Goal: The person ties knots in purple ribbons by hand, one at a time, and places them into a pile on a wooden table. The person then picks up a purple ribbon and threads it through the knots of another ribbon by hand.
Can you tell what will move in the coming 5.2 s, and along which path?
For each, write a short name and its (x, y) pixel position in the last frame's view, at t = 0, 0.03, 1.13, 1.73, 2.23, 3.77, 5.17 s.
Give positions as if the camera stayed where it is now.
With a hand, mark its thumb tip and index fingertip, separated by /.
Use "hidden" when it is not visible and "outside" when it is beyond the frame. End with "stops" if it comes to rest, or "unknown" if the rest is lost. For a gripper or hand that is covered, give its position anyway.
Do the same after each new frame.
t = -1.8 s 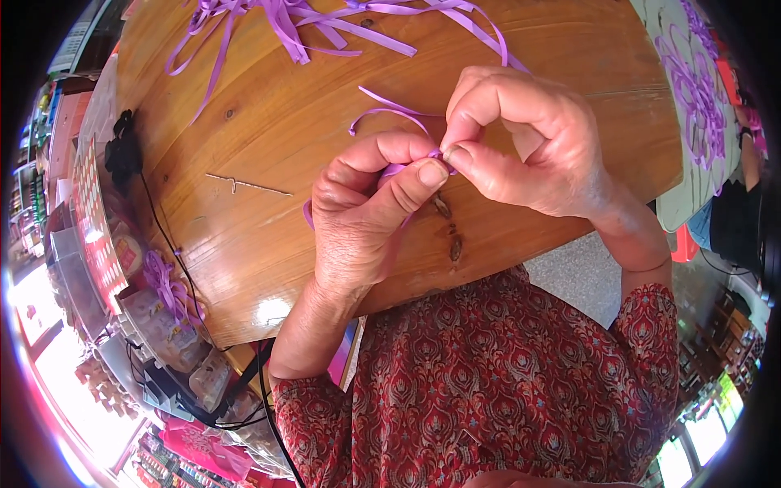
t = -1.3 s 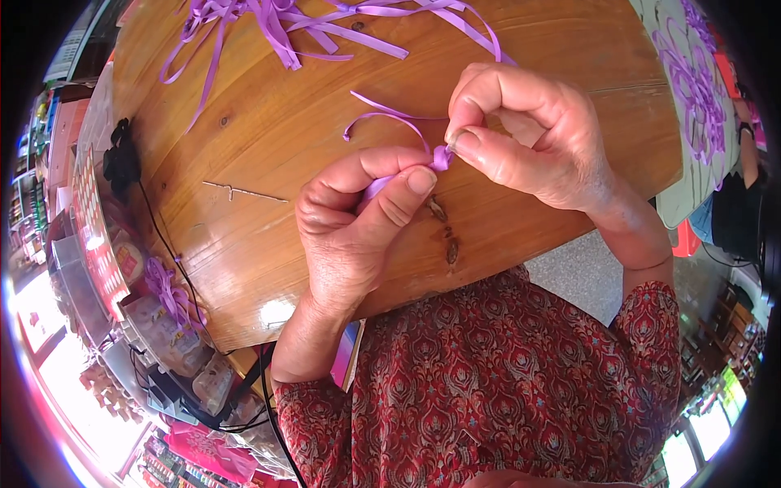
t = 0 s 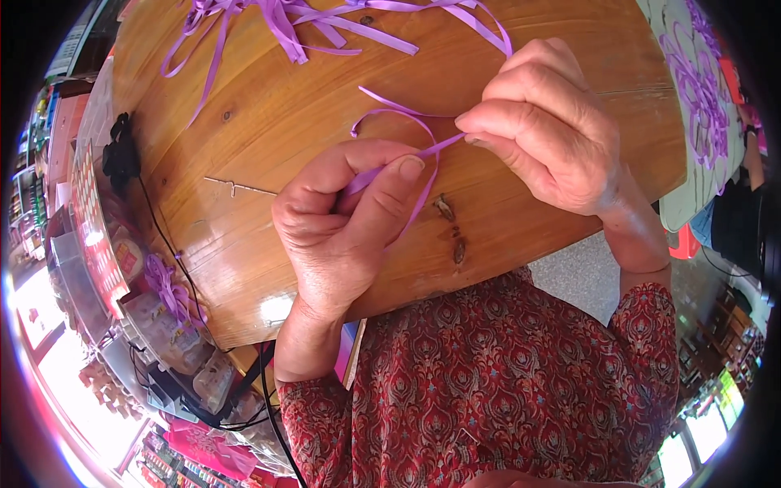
purple ribbon with plastic clasp: (434, 149) (435, 148) (379, 142) (401, 193) (383, 123) (400, 175) (401, 162)
left hand: (405, 165)/(405, 158) (403, 164)/(402, 157) (354, 185)/(351, 164) (343, 218)/(337, 206) (158, 241)/(165, 232) (367, 195)/(353, 151) (390, 177)/(392, 153)
right hand: (479, 144)/(482, 122) (478, 144)/(482, 121) (593, 30)/outside (495, 168)/(484, 153) (662, 103)/(658, 87) (434, 164)/(407, 131) (428, 171)/(415, 148)

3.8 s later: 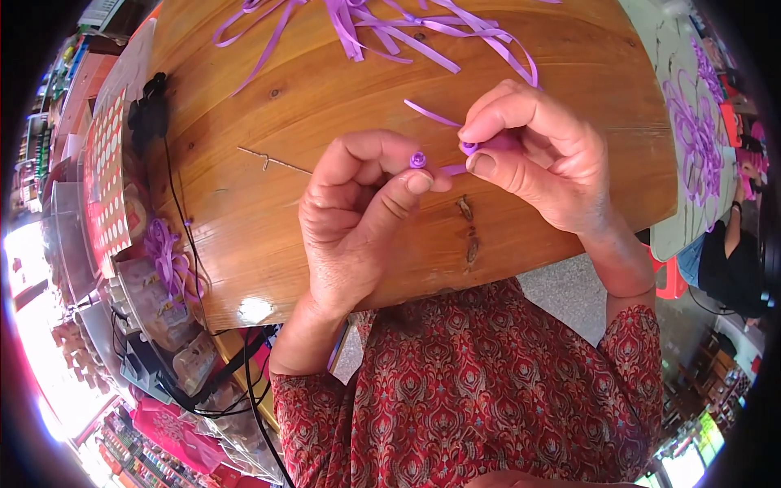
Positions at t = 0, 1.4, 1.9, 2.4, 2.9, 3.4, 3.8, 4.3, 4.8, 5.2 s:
purple ribbon with plastic clasp: (454, 170) (454, 161) (461, 165) (458, 170) (459, 172) (458, 174) (468, 191) (488, 207) (482, 193) (477, 199)
left hand: (423, 182)/(419, 141) (442, 172)/(447, 152) (455, 185)/(456, 160) (448, 180)/(449, 162) (449, 182)/(450, 164) (450, 186)/(447, 170) (460, 199)/(460, 183) (479, 218)/(475, 199) (480, 214)/(473, 184) (484, 221)/(471, 188)
right hand: (480, 167)/(467, 134) (473, 173)/(471, 149) (474, 172)/(470, 148) (472, 181)/(472, 148) (476, 182)/(477, 163) (476, 182)/(476, 168) (481, 200)/(483, 178) (502, 229)/(494, 195) (496, 214)/(488, 164) (490, 225)/(487, 182)

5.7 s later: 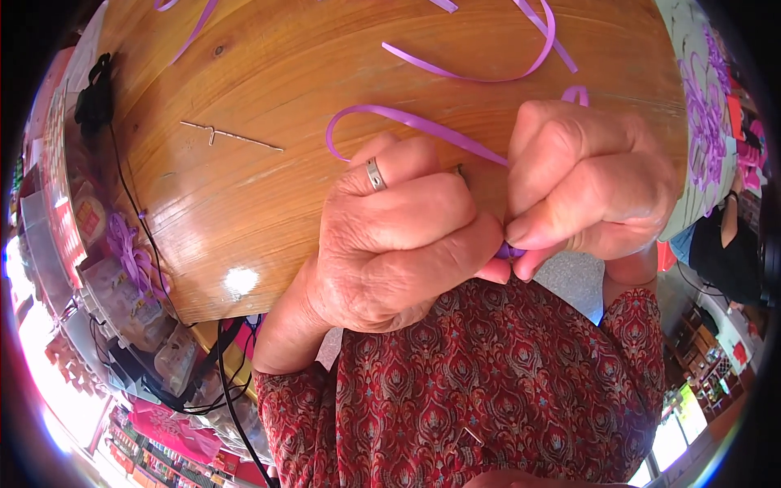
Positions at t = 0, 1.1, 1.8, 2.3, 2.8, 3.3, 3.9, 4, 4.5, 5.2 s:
purple ribbon with plastic clasp: (433, 128) (446, 143) (437, 132) (436, 134) (436, 134) (447, 135) (439, 131) (438, 131) (442, 134) (497, 203)
left hand: (504, 284)/(489, 236) (488, 314)/(494, 277) (507, 262)/(487, 216) (504, 253)/(489, 206) (503, 252)/(485, 219) (518, 296)/(501, 242) (507, 258)/(485, 212) (498, 254)/(481, 216) (501, 271)/(480, 221) (500, 236)/(499, 207)
right hand: (518, 278)/(525, 244) (531, 301)/(540, 276) (520, 250)/(521, 194) (518, 241)/(512, 214) (512, 237)/(506, 211) (541, 270)/(531, 254) (520, 238)/(522, 211) (516, 246)/(514, 214) (520, 241)/(509, 205) (514, 214)/(504, 166)

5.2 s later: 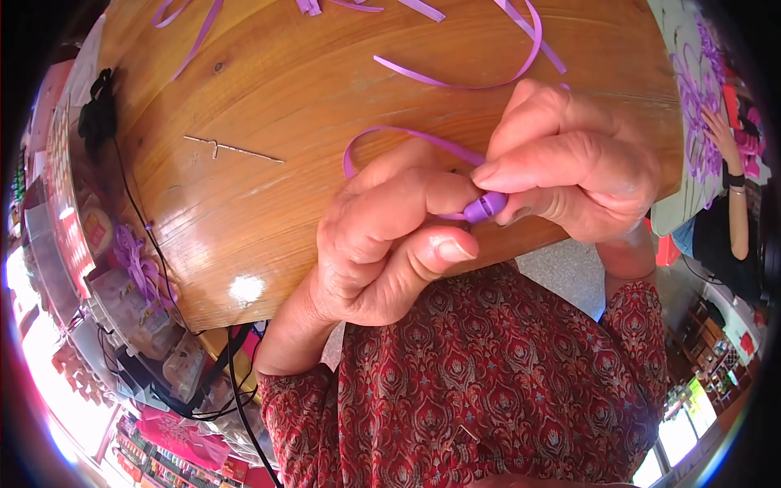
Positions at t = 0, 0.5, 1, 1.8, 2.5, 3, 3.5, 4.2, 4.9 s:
purple ribbon with plastic clasp: (484, 206) (492, 225) (440, 144) (445, 148) (482, 184) (469, 170) (471, 166) (484, 188) (496, 229)
left hand: (489, 238)/(487, 210) (493, 237)/(485, 221) (492, 260)/(494, 245) (495, 277)/(494, 271) (485, 224)/(484, 182) (464, 192)/(465, 158) (454, 170)/(466, 159) (479, 196)/(479, 191) (494, 248)/(499, 225)
right hand: (502, 216)/(488, 170) (510, 254)/(495, 204) (496, 261)/(489, 232) (491, 274)/(496, 253) (505, 212)/(497, 157) (499, 191)/(493, 151) (489, 186)/(481, 143) (500, 208)/(485, 167) (490, 255)/(501, 215)

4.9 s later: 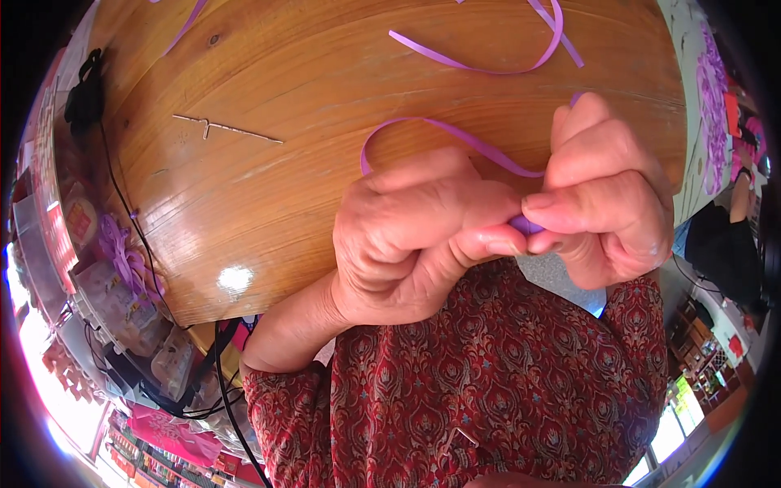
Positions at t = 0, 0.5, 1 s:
purple ribbon with plastic clasp: (525, 223) (524, 180) (501, 134)
left hand: (522, 243)/(526, 219) (510, 193)/(523, 186) (444, 133)/(496, 132)
right hand: (517, 250)/(535, 208) (532, 249)/(529, 146) (520, 173)/(522, 104)

